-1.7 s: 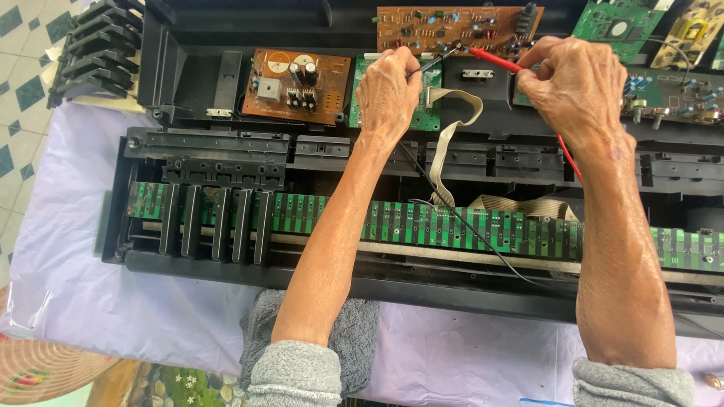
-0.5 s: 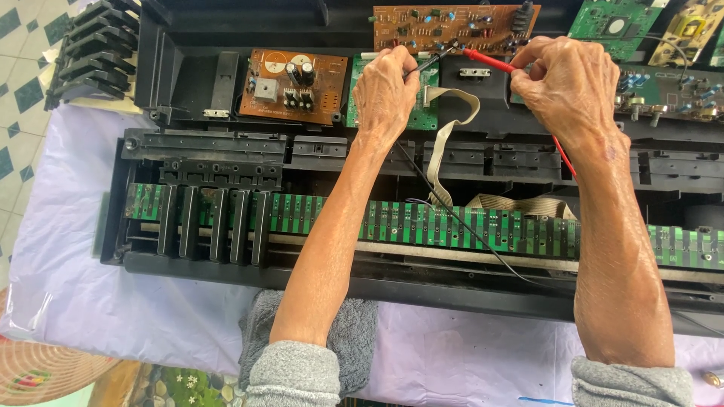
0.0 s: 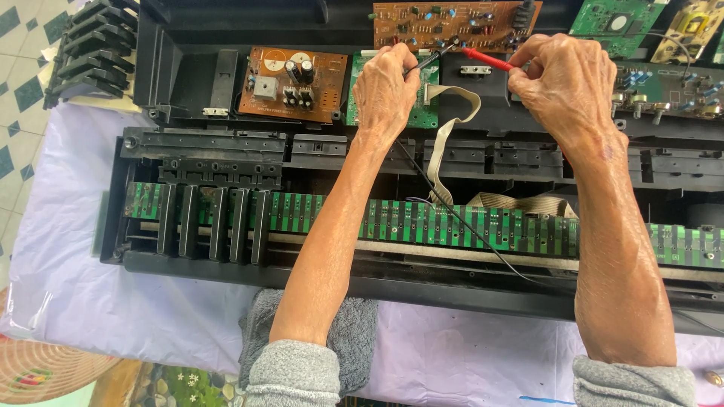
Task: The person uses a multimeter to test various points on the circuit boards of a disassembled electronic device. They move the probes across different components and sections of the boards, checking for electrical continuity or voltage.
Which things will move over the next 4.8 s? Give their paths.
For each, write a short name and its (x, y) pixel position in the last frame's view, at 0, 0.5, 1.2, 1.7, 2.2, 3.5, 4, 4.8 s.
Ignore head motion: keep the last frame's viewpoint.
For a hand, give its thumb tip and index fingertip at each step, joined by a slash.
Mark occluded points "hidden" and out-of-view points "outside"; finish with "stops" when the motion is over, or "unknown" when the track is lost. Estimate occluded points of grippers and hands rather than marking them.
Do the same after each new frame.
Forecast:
red multimeter probe: (494, 61) (495, 63) (489, 69) (483, 72) (487, 68) (494, 57) (484, 63) (556, 53)
black multimeter probe: (423, 62) (424, 62) (424, 63) (424, 64) (424, 64) (424, 63) (418, 63) (446, 68)
left hand: (411, 71)/(412, 71) (412, 71)/(412, 71) (413, 72)/(411, 72) (414, 73)/(412, 74) (414, 73)/(412, 74) (407, 74)/(409, 75) (403, 76)/(402, 72) (428, 76)/(431, 75)
right hand: (518, 73)/(512, 68) (521, 75)/(511, 69) (506, 83)/(500, 76) (499, 86)/(493, 77) (504, 81)/(497, 72) (513, 69)/(504, 63) (502, 73)/(493, 68) (577, 60)/(580, 54)

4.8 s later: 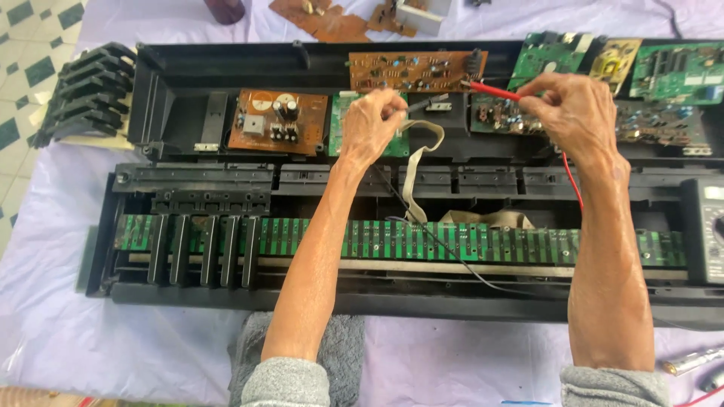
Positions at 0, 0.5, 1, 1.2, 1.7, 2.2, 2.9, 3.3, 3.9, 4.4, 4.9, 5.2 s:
red multimeter probe: (503, 94) (534, 111) (538, 100) (499, 106) (494, 80) (484, 111) (485, 110) (488, 109) (480, 112) (477, 112) (485, 110) (486, 110)
right hand: (520, 99)/(522, 94) (554, 112)/(552, 111) (556, 100)/(557, 98) (518, 112)/(517, 108) (521, 81)/(513, 85) (502, 113)/(505, 106) (504, 112)/(502, 109) (506, 111)/(504, 108) (497, 114)/(497, 110) (496, 117)/(493, 113) (502, 113)/(503, 108) (506, 112)/(503, 108)

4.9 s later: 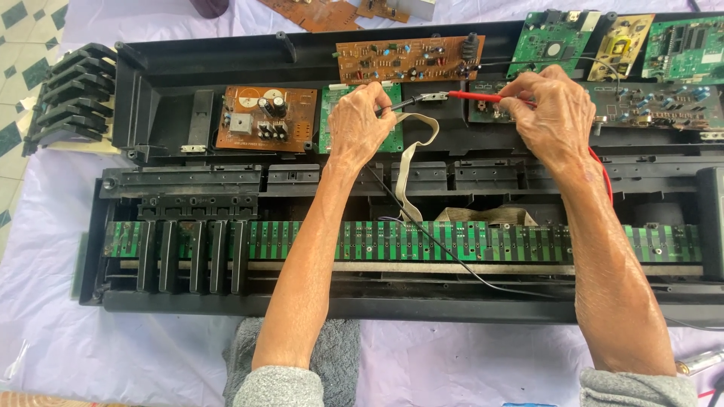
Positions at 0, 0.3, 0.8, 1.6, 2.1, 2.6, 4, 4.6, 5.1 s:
red multimeter probe: (483, 97) (485, 98) (486, 98) (510, 58) (604, 79) outside outside (702, 209) outside
black multimeter probe: (399, 104) (399, 104) (400, 105) (400, 75) (544, 78) outside hidden outside outside
black digital multimeter: (715, 220) (715, 220) (715, 220) (715, 220) (715, 220) (715, 220) (715, 220) (715, 220) outside
left hand: (383, 113)/(384, 112) (382, 114)/(384, 112) (382, 114)/(384, 113) (381, 92)/(386, 86) (570, 108)/(569, 103) outside (687, 339)/(635, 281) outside outside
right hand: (501, 100)/(502, 95) (506, 99)/(503, 94) (506, 103)/(503, 98) (534, 74)/(526, 68) (564, 150)/(562, 130) (719, 197)/outside (723, 211)/(716, 209) (683, 230)/(692, 225) (703, 226)/outside

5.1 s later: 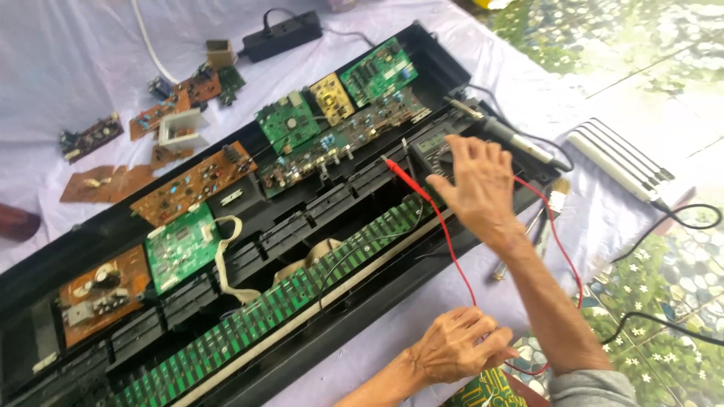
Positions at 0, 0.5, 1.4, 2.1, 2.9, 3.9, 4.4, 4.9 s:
red multimeter probe: (406, 179) (406, 179) (406, 179) (406, 179) (419, 162) (443, 144) (431, 147) (419, 140)
black multimeter probe: (409, 165) (409, 165) (409, 165) (409, 165) (409, 165) (399, 191) hidden hidden
black digital multimeter: (441, 155) (474, 119) (543, 94) (529, 103) stops
left hand: (519, 351)/(505, 335) (517, 343)/(503, 336) (511, 330)/(505, 329) (510, 327)/(504, 328) (498, 325)/(497, 333) stops
right hand: (429, 178)/(451, 141) (460, 147)/(483, 112) (526, 110)/(552, 80) (483, 129)/(483, 128) (421, 173)/(423, 163) (455, 135)/(449, 131) (448, 147)/(424, 136) (426, 165)/(403, 169)

